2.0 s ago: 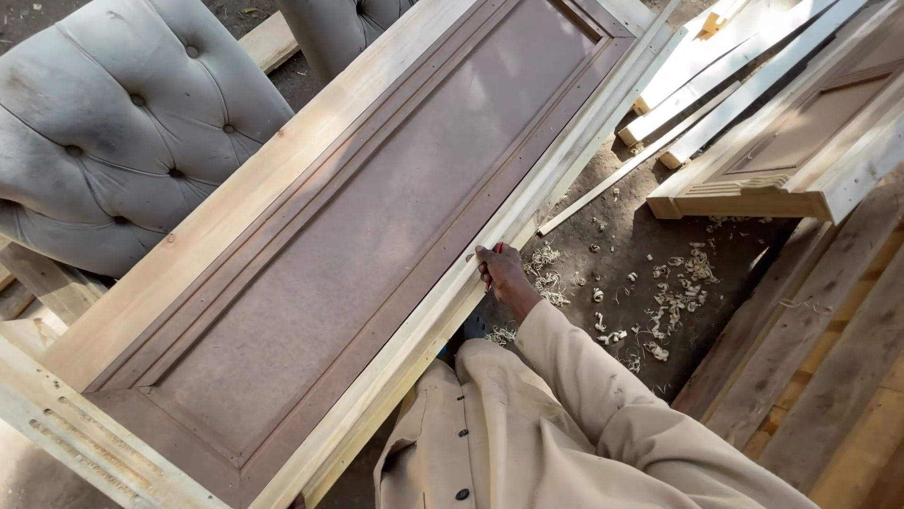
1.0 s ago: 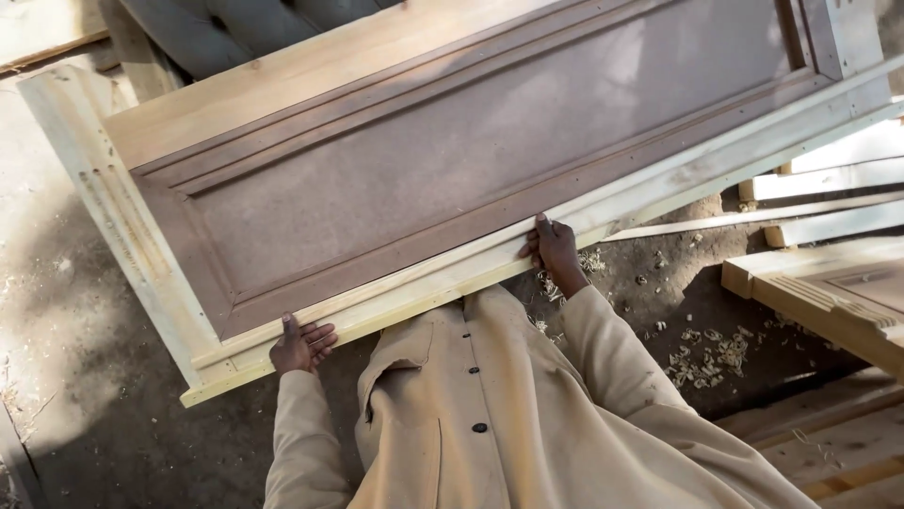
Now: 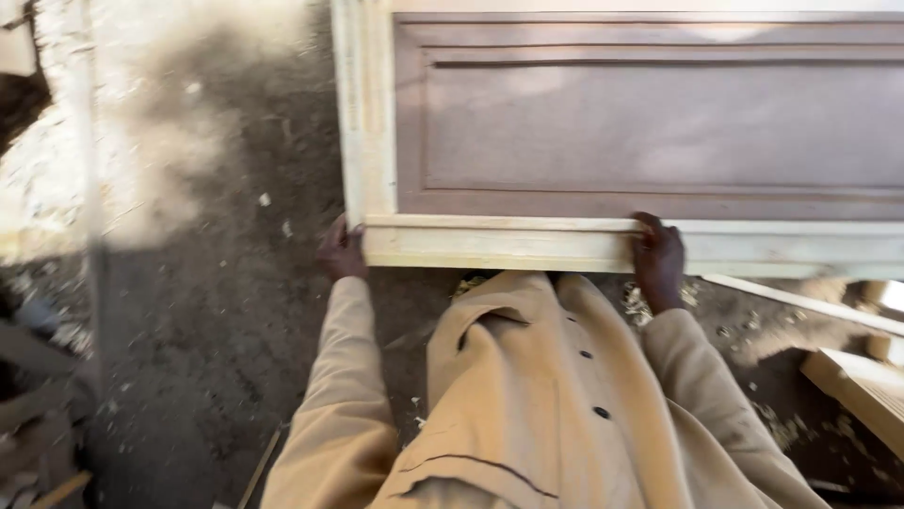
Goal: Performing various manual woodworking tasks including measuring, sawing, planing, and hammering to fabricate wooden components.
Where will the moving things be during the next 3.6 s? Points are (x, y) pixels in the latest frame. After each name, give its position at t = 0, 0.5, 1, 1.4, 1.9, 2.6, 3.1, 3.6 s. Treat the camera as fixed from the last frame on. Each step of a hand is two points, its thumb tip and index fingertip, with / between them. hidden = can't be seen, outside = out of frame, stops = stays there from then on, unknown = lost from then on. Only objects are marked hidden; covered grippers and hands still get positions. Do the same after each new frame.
long thin wooden strip: (692, 228) (650, 231) (640, 225) (644, 228) (654, 227) (679, 226) (713, 222) (694, 223)
left hand: (359, 227)/(346, 217) (350, 229)/(346, 217) (342, 225)/(347, 215) (348, 214)/(346, 210) (349, 215)/(346, 213) (356, 212)/(350, 212) stops
right hand: (639, 240)/(638, 216) (637, 236)/(632, 217) (624, 235)/(613, 214) (621, 233)/(623, 214) (622, 233)/(626, 213) (623, 234)/(626, 212) (638, 234)/(645, 211) (638, 230)/(641, 212)

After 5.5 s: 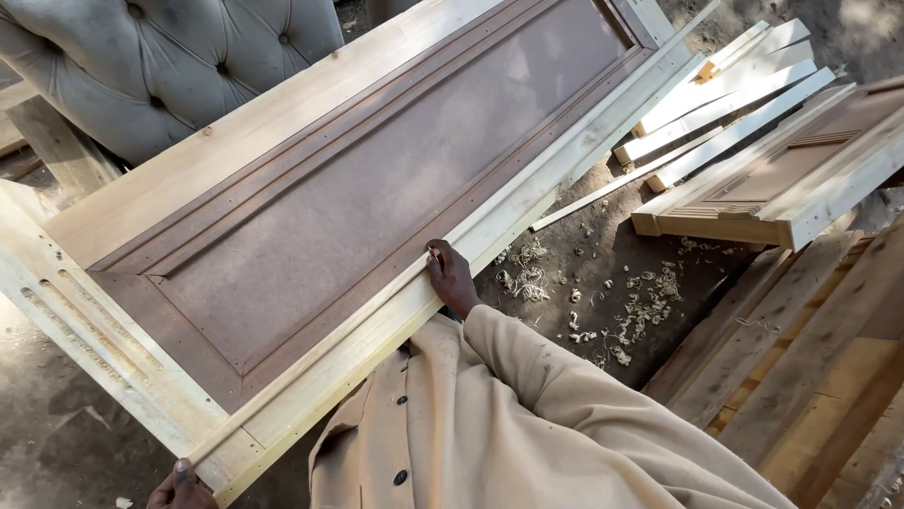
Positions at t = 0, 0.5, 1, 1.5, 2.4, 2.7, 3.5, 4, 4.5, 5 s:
long thin wooden strip: (469, 226) (469, 221) (468, 225) (462, 229) (449, 238) (466, 221) (464, 228) (457, 231) stops
red pencil: (434, 256) (435, 254) (434, 254) (439, 257) (411, 271) (437, 254) (433, 260) (430, 260) (427, 270) (424, 269)
right hand: (431, 258)/(428, 247) (432, 254)/(427, 243) (429, 255)/(427, 246) (431, 263)/(429, 240) (406, 276)/(402, 267) (428, 263)/(430, 240) (430, 264)/(421, 248) (426, 268)/(417, 254) (416, 273)/(409, 260) (419, 280)/(410, 257)

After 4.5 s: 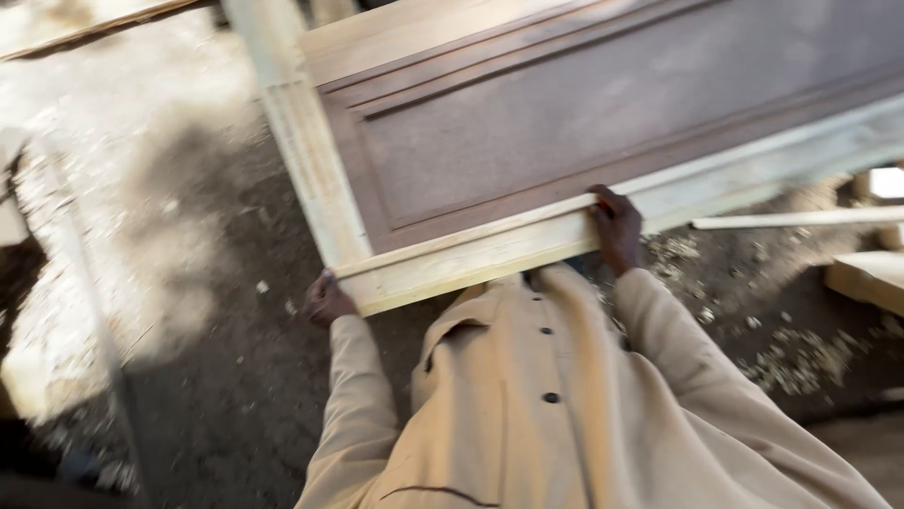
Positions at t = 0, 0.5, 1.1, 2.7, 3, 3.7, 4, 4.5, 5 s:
long thin wooden strip: (643, 184) (639, 183) (641, 182) (736, 141) (806, 124) outside outside outside outside
red pencil: (605, 208) (601, 206) (601, 205) (732, 354) (721, 362) outside outside outside outside
right hand: (592, 206)/(591, 190) (590, 215)/(592, 188) (589, 207)/(589, 190) (729, 357)/(725, 348) (725, 353)/(727, 353) outside outside outside outside

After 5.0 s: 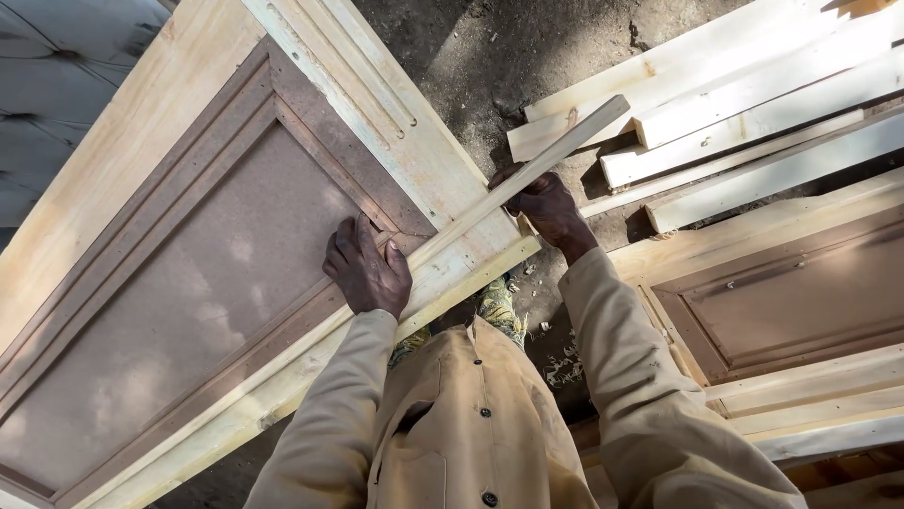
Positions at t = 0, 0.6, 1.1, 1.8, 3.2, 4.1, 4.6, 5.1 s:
long thin wooden strip: (314, 336) (321, 331) (323, 323) (304, 338) (262, 363) (253, 379) (222, 508) outside
red pencil: (514, 206) hidden hidden (565, 171) (489, 184) hidden hidden hidden
left hand: (393, 242)/(363, 214) (393, 241)/(363, 211) (392, 240)/(363, 210) (387, 242)/(358, 214) (380, 243)/(348, 218) (346, 338)/(334, 316) unknown
right hand: (498, 195)/(497, 181) (498, 193)/(500, 177) (501, 193)/(506, 182) (543, 188)/(544, 181) (453, 205)/(446, 197) unknown

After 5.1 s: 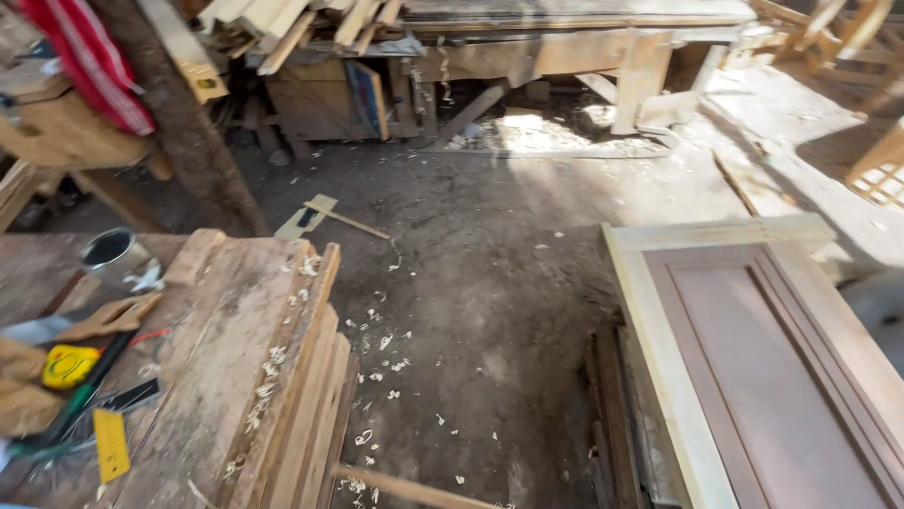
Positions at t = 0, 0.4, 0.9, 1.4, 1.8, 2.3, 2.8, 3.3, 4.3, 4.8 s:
long thin wooden strip: (606, 406) (531, 308) (321, 392) (165, 425) (140, 436) (142, 380) (149, 346) (170, 308) (195, 286) (187, 301)
red pencil: hidden hidden (494, 280) (262, 284) (127, 359) stops
hand saw with wooden handle: (49, 329) (49, 329) (49, 329) (49, 329) (34, 327) (36, 306) (205, 198) (261, 186) (273, 194) (250, 196)

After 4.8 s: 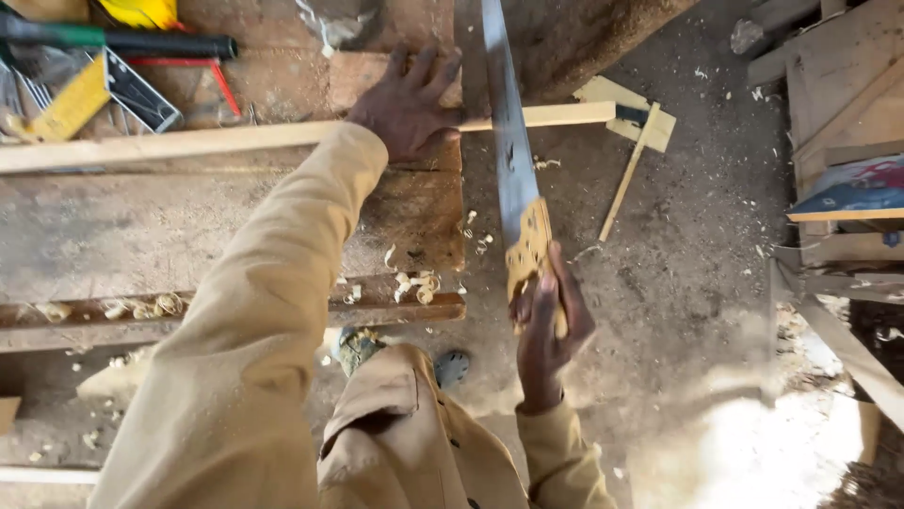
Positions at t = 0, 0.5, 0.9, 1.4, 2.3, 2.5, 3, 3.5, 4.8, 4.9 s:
long thin wooden strip: (254, 139) (243, 145) (253, 146) (259, 141) (256, 142) (249, 141) (261, 147) (276, 124) (267, 144) (259, 131)
hand saw with wooden handle: (514, 156) (510, 105) (513, 167) (535, 221) (514, 114) (522, 220) (520, 186) (516, 119) (519, 204) (521, 236)
left hand: (458, 145)/(470, 119) (460, 141)/(481, 116) (456, 140)/(465, 69) (465, 141)/(456, 71) stops
right hand: (554, 293)/(556, 260) (543, 219)/(549, 187) (536, 279)/(547, 253) (562, 372)/(565, 335) (548, 238)/(549, 198) (559, 367)/(557, 335) (547, 325)/(550, 288) (546, 253)/(550, 216) (549, 336)/(551, 305) (551, 374)/(552, 345)

